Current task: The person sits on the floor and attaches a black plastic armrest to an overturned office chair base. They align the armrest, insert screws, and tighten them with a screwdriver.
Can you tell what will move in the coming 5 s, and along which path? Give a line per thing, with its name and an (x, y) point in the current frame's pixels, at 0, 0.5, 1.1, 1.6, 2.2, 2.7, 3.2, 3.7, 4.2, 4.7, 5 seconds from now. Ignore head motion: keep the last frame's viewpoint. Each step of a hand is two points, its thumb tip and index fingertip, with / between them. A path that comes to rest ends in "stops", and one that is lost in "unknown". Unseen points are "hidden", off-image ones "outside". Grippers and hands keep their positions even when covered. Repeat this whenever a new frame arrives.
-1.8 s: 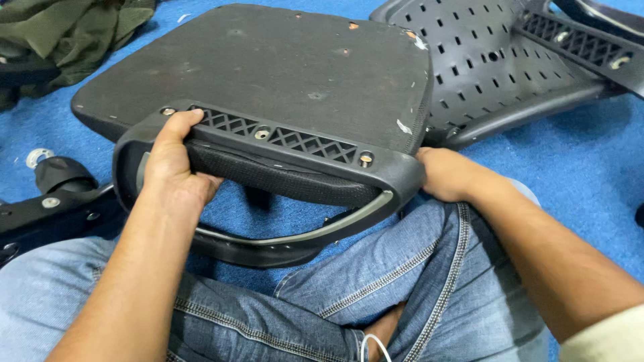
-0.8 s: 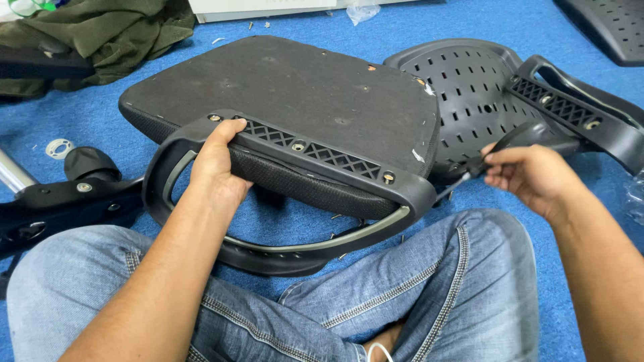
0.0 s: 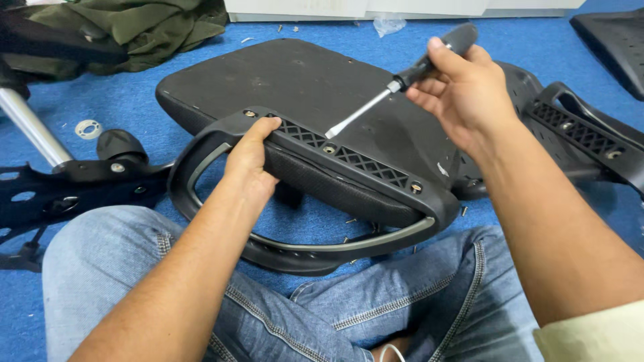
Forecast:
black-handled screwdriver: (404, 80) (319, 48) (280, 24) (272, 24) (272, 28) (270, 27) (269, 27) (256, 27) (248, 23) (248, 25) (243, 23)
black padded chair seat: (317, 106) (299, 105) (283, 112) stops
left hand: (275, 118)/(279, 122) (270, 117)/(268, 122) (265, 121)/(261, 123) stops
right hand: (434, 41)/(436, 46) outside outside outside outside outside outside outside outside outside outside

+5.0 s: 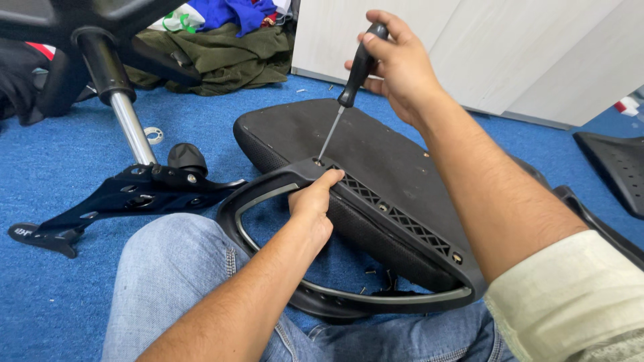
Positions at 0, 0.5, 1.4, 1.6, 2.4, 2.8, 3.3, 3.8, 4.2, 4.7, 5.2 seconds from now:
black-handled screwdriver: (350, 92) (357, 96) (356, 94) (364, 101) (350, 93) (354, 97) (347, 87) (359, 96) stops
right hand: (364, 38)/(368, 15) (372, 42)/(374, 28) (368, 45)/(379, 35) (374, 57)/(388, 47) (360, 43)/(361, 23) (360, 48)/(376, 48) (347, 42)/(360, 22) (378, 49)/(381, 32) (374, 52)/(387, 46) (408, 35)/(389, 42) (386, 30)/(386, 40)

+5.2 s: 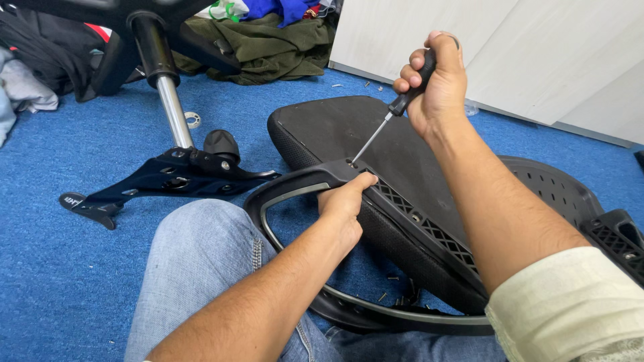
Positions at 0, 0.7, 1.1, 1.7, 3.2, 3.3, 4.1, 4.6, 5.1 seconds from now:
right hand: (435, 30)/(434, 40) (464, 35)/(425, 49) (467, 27)/(427, 54) (455, 24)/(417, 54) (454, 28)/(413, 56) (448, 28)/(407, 39) (478, 48)/(432, 76) (461, 29)/(423, 69) (448, 23)/(410, 58)

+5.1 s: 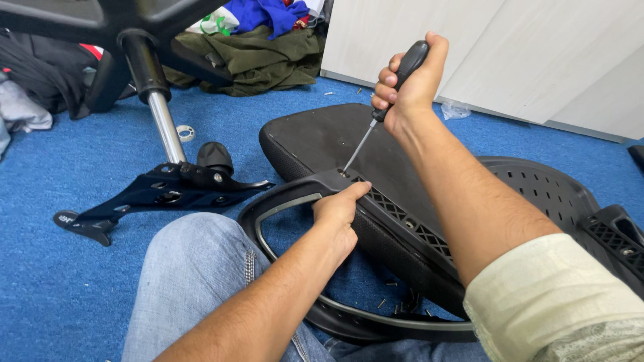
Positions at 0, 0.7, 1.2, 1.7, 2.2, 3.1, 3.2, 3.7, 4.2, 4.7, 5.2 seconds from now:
black-handled screwdriver: (384, 107) (383, 119) (421, 110) (468, 232) (561, 295) (554, 336) (547, 337) (542, 332) (524, 325) (558, 344) (534, 314)
black plastic loop armrest: (402, 228) (402, 228) (400, 225) (402, 223) (405, 221) (393, 205) (390, 204) (394, 210) (387, 211) (410, 213) (435, 219)
black padded chair seat: (382, 175) (378, 175) (380, 174) (394, 175) (412, 174) (432, 173) (426, 171) (410, 172) (409, 171) (434, 173) (457, 183)
small metal screw: hidden hidden hidden hidden hidden hidden hidden hidden hidden (405, 259) (458, 228)
left hand: (366, 182)/(359, 186) (367, 181)/(360, 184) (365, 179)/(356, 182) (365, 192)/(360, 205) (388, 223)/(406, 241) (374, 241)/(375, 235) (359, 230)/(361, 227) (383, 283)/(374, 271) (386, 292)/(379, 278) (409, 261)/(405, 265) (445, 226)/(450, 237)
right hand: (435, 32)/(400, 67) (447, 40)/(407, 76) (494, 25)/(446, 55) (447, 245)/(449, 235) (522, 262)/(528, 274) (533, 301)/(526, 285) (524, 300)/(518, 286) (511, 285)/(495, 284) (496, 285)/(490, 288) (544, 270)/(544, 273) (479, 236)/(466, 226)

